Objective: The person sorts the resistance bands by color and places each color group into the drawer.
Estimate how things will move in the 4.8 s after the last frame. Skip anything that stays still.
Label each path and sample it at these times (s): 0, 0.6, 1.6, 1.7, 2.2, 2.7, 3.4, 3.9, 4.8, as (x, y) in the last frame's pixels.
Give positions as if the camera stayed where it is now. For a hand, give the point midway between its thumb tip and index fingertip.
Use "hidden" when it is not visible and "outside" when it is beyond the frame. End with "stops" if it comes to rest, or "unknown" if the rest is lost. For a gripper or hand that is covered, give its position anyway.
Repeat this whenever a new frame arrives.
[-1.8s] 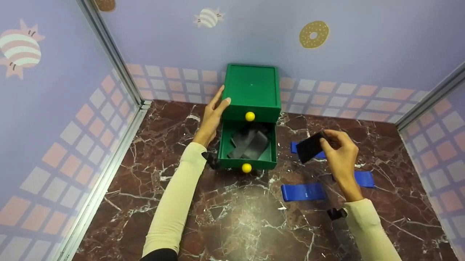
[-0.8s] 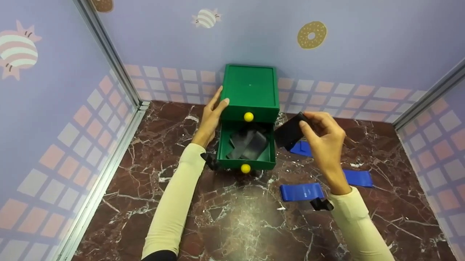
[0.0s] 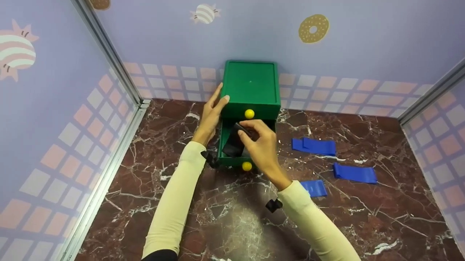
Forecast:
black resistance band: (235, 141) (254, 143) (256, 141) (256, 141) (256, 141) (256, 141) (256, 141) hidden hidden
green middle drawer with yellow knob: (245, 147) (245, 147) (245, 147) (245, 147) (245, 147) (248, 146) (249, 136) (249, 131) (249, 125)
right hand: (238, 124) (259, 129) (260, 158) (256, 163) (247, 167) (243, 164) (244, 149) (244, 140) (246, 129)

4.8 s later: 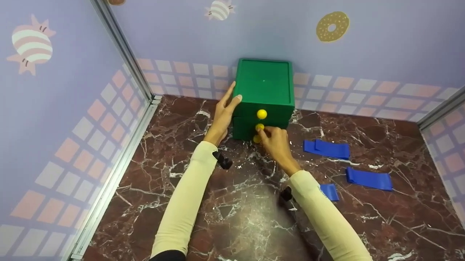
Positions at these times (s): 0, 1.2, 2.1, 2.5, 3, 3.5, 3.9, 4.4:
green bottom drawer with yellow knob: (254, 136) (257, 138) (258, 149) (259, 152) stops
right hand: (257, 129) (254, 148) (253, 169) (253, 173) (251, 176) (266, 179) (294, 171) (317, 168)

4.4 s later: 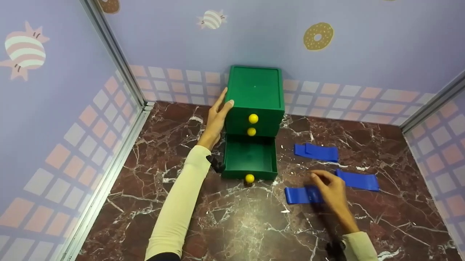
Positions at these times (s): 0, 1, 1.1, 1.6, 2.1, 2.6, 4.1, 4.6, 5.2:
blue resistance band: (304, 195) (304, 195) (304, 195) (304, 195) (306, 195) (308, 193) (235, 154) (233, 151) (241, 151)
right hand: (308, 171) (317, 179) (316, 180) (316, 181) (319, 186) (321, 180) (233, 136) (237, 133) (270, 139)

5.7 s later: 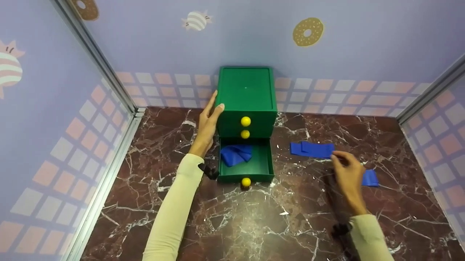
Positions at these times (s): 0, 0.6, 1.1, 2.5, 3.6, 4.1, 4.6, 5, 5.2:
blue resistance band: (367, 178) (367, 178) (354, 176) (354, 174) (329, 160) (303, 155) (278, 146) (259, 150) (246, 156)
right hand: (329, 151) (366, 163) (371, 170) (370, 167) (340, 149) (312, 142) (282, 135) (261, 139) (248, 145)

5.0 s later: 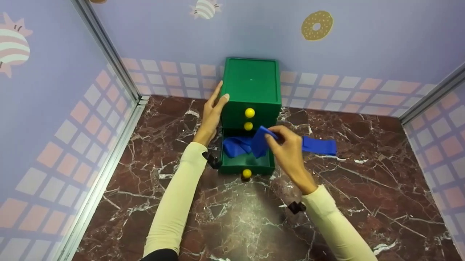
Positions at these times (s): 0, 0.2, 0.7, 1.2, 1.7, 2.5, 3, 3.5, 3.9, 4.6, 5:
blue resistance band: (262, 141) (249, 147) (241, 151) (244, 150) (249, 150) stops
right hand: (264, 131) (251, 136) (242, 142) (251, 138) (265, 136) (320, 139) (333, 143) (335, 143) (330, 142) (323, 146) (325, 141)

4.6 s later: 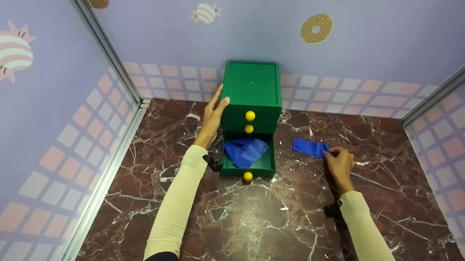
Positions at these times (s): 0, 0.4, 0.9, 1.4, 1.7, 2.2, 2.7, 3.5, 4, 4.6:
blue resistance band: (311, 148) (313, 148) (311, 146) (301, 143) (285, 142) (256, 147) (246, 153) (254, 153) stops
right hand: (325, 148) (326, 143) (320, 138) (307, 134) (290, 131) (259, 137) (251, 145) (266, 150) (269, 159) (262, 172)

